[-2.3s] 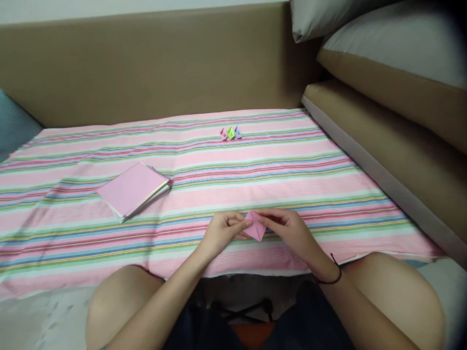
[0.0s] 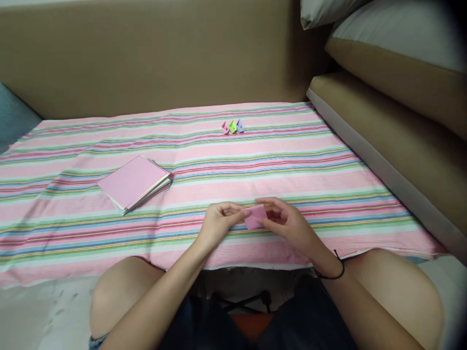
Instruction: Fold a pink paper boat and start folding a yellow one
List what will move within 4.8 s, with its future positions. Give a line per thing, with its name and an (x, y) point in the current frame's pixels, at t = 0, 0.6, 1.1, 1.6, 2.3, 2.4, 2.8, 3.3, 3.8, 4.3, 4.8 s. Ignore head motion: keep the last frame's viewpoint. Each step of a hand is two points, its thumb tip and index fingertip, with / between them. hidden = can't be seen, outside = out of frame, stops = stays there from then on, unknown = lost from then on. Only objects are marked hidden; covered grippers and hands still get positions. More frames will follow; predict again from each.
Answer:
folded pink origami paper: (255, 217) (257, 212) (258, 216) (258, 224) (260, 226) (261, 226) (259, 225) (259, 229) (257, 225) (254, 219) (256, 219)
left hand: (253, 213)/(249, 213) (257, 217)/(251, 222) (263, 222)/(258, 224) (258, 215)/(256, 224) (260, 216)/(259, 224) (259, 216)/(261, 222) (260, 215)/(259, 220) (258, 221)/(255, 218) (260, 218)/(258, 214) (255, 215)/(247, 217) (256, 216)/(248, 220)
right hand: (258, 220)/(254, 204) (264, 205)/(262, 210) (266, 208)/(262, 213) (261, 211)/(256, 215) (262, 211)/(258, 217) (262, 210)/(257, 215) (261, 211)/(258, 211) (261, 219)/(261, 221) (260, 220)/(262, 217) (256, 219)/(253, 217) (263, 216)/(257, 218)

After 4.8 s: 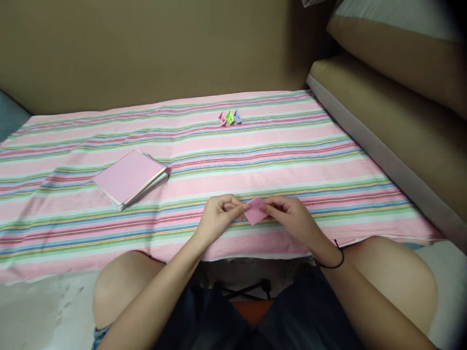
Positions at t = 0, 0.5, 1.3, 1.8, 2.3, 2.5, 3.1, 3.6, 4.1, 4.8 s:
folded pink origami paper: (255, 211) (256, 223) (252, 218) (254, 224) (258, 218) (258, 217) (255, 208) (251, 222) (255, 212) (259, 208)
left hand: (254, 207)/(247, 212) (259, 217)/(251, 227) (253, 209)/(244, 214) (257, 212)/(249, 222) (262, 224)/(255, 224) (261, 227)/(258, 223) (258, 223)/(254, 215) (256, 213)/(251, 213) (258, 217)/(253, 210) (253, 210)/(249, 207)
right hand: (261, 207)/(255, 209) (259, 215)/(256, 223) (254, 211)/(252, 208) (254, 215)/(254, 219) (260, 205)/(254, 208) (260, 203)/(254, 205) (257, 213)/(254, 206) (254, 214)/(251, 215) (260, 204)/(256, 205) (262, 199)/(256, 194)

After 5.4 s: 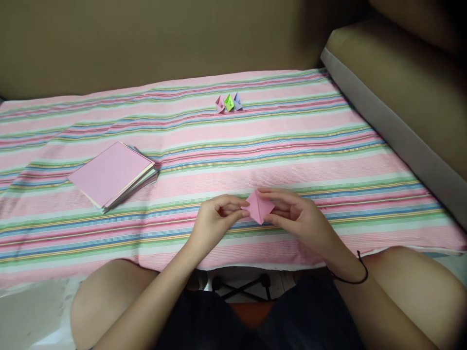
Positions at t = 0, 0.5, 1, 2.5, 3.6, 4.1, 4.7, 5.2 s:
folded pink origami paper: (259, 207) (255, 215) (256, 214) (255, 215) stops
left hand: (251, 212)/(249, 206) (250, 221)/(253, 214) (255, 220)/(258, 221) (249, 208)/(255, 203) (248, 206)/(254, 205) (237, 207)/(255, 202) (248, 209)/(248, 211) (249, 212)/(248, 211)
right hand: (266, 218)/(259, 193) (263, 220)/(255, 211) (265, 215)/(255, 217) (260, 205)/(260, 209) (259, 207)/(253, 202) stops

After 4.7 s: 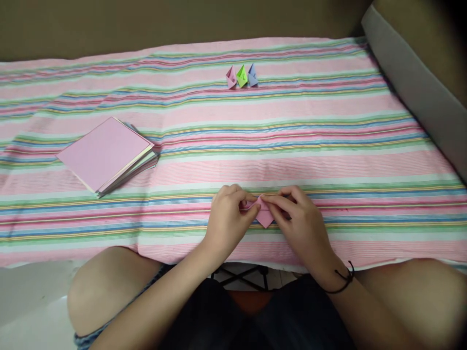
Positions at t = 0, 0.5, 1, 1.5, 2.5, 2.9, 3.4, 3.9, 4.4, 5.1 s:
folded pink origami paper: (263, 212) (263, 212) (261, 212) (266, 216) (270, 218) (275, 225) (276, 221) (270, 230) (266, 228) (263, 223)
left hand: (257, 204)/(257, 206) (257, 206)/(257, 205) (243, 207)/(261, 204) (258, 209)/(258, 207) (265, 211)/(267, 206) (276, 218)/(268, 208) (265, 209)/(265, 203) (281, 223)/(270, 234) (290, 235)/(285, 240) (279, 243)/(281, 243)
right hand: (270, 203)/(262, 197) (270, 203)/(261, 198) (271, 203)/(261, 198) (267, 203)/(268, 188) (280, 213)/(278, 192) (282, 211)/(278, 209) (284, 208)/(279, 206) (277, 214)/(272, 211) (275, 218)/(269, 215) (278, 217)/(272, 213)

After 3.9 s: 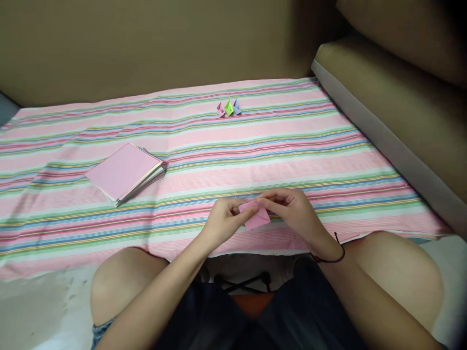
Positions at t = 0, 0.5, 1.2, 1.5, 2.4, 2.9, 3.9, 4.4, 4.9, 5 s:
folded pink origami paper: (255, 215) (252, 213) (250, 211) (251, 209) (259, 201) (263, 212) (257, 205) (260, 208) stops
left hand: (262, 207)/(257, 220) (269, 215)/(268, 222) (264, 225)/(265, 225) (265, 224)/(266, 228) (260, 210)/(260, 203) (259, 219)/(262, 217) (254, 210)/(257, 205) (255, 213)/(258, 202) (257, 216)/(262, 211) (258, 219)/(265, 213)
right hand: (259, 201)/(256, 201) (257, 204)/(254, 204) (258, 202)/(256, 201) (259, 198)/(257, 196) (265, 193)/(263, 193) (264, 197)/(255, 204) (264, 213)/(261, 207) (271, 213)/(262, 210) (268, 215)/(256, 204) (268, 215)/(256, 204)

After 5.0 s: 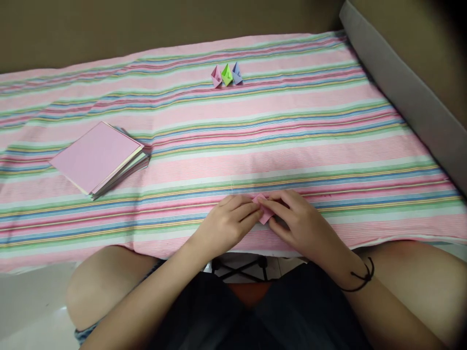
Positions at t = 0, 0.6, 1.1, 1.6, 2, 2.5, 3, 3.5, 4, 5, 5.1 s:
left hand: (257, 219)/(266, 213) (255, 216)/(261, 213) (260, 225)/(266, 223) (258, 224)/(264, 222) (259, 220)/(262, 221) (258, 219)/(261, 220) (251, 209)/(255, 207) (250, 206)/(253, 207) (249, 205)/(248, 209) (250, 204)/(259, 199) (250, 204)/(258, 198)
right hand: (269, 214)/(255, 201) (269, 214)/(255, 200) (268, 215)/(256, 202) (268, 215)/(256, 202) (269, 215)/(257, 201) (266, 216)/(256, 202) (266, 209)/(257, 206) (266, 203)/(262, 205) (263, 199)/(264, 201) (272, 201)/(267, 206) (273, 200)/(267, 205)

